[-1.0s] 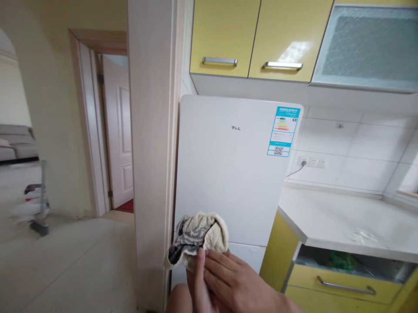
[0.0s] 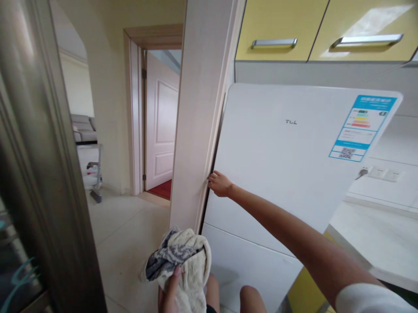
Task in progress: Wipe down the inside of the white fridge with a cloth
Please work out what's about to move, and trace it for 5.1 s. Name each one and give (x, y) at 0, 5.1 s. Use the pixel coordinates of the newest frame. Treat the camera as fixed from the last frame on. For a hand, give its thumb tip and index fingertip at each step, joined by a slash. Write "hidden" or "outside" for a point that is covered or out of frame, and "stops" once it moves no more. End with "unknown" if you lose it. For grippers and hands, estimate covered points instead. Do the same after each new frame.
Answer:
cream and gray cloth: (181, 263) (306, 234)
white upper fridge door: (281, 174) outside
left hand: (176, 265)/(171, 260) (306, 230)/(304, 221)

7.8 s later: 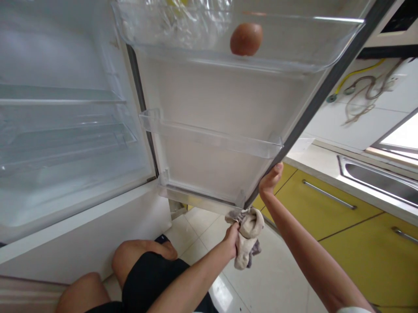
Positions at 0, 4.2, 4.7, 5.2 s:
cream and gray cloth: (247, 233) (232, 185) (188, 172) (151, 147)
left hand: (243, 219)/(251, 224) (231, 183)/(231, 173) (179, 173)/(170, 167) (143, 147)/(133, 146)

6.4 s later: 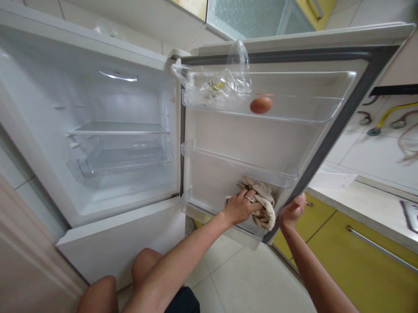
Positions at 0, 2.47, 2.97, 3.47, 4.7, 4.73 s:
cream and gray cloth: (258, 203) (197, 189) (187, 180) (191, 176) (242, 213) (240, 212)
left hand: (254, 208)/(262, 209) (187, 189)/(193, 187) (175, 185)/(176, 176) (182, 180)/(182, 172) (237, 213)/(243, 212) (234, 212)/(240, 211)
right hand: (301, 198)/(291, 191) (305, 201)/(294, 202) (305, 201)/(293, 199) (306, 203)/(292, 197) stops

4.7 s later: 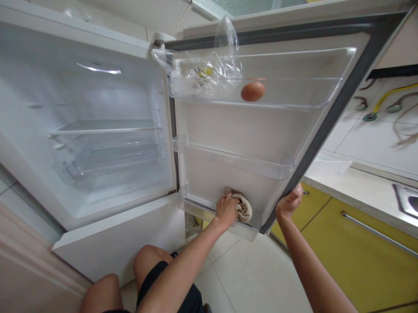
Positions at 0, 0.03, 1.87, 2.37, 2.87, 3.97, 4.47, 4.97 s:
cream and gray cloth: (240, 205) (237, 204) (263, 193) (253, 190) (162, 149) (161, 202) (157, 208) (181, 203)
white upper fridge door: (243, 137) (243, 138) (243, 147) (243, 147) (243, 147) (240, 145) stops
left hand: (234, 206)/(240, 204) (231, 205)/(238, 203) (258, 178)/(249, 176) (239, 179)/(231, 176) (164, 146)/(162, 138) (165, 202)/(156, 200) (171, 211)/(156, 200) (192, 227)/(185, 208)

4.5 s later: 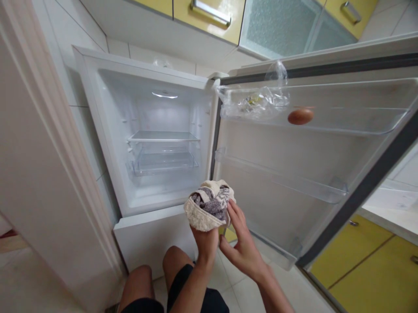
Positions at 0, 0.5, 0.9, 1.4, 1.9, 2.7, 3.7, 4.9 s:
cream and gray cloth: (209, 205) (233, 203) (233, 211) (228, 223) (208, 207) (309, 195) (259, 163) (247, 144)
white upper fridge door: (287, 158) (287, 158) (287, 158) (287, 158) (287, 158) (287, 158) (284, 168) (279, 169)
left hand: (219, 211)/(205, 199) (246, 225)/(241, 207) (222, 224)/(217, 210) (218, 218)/(206, 207) (203, 223)/(192, 211) (209, 220)/(208, 208) (248, 230)/(248, 230) (244, 230)/(244, 233)
right hand: (221, 234)/(225, 204) (232, 211)/(233, 211) (238, 210)/(240, 205) (224, 222)/(225, 199) (209, 222)/(208, 204) (285, 202)/(302, 193) (255, 161)/(249, 161) (241, 139)/(235, 134)

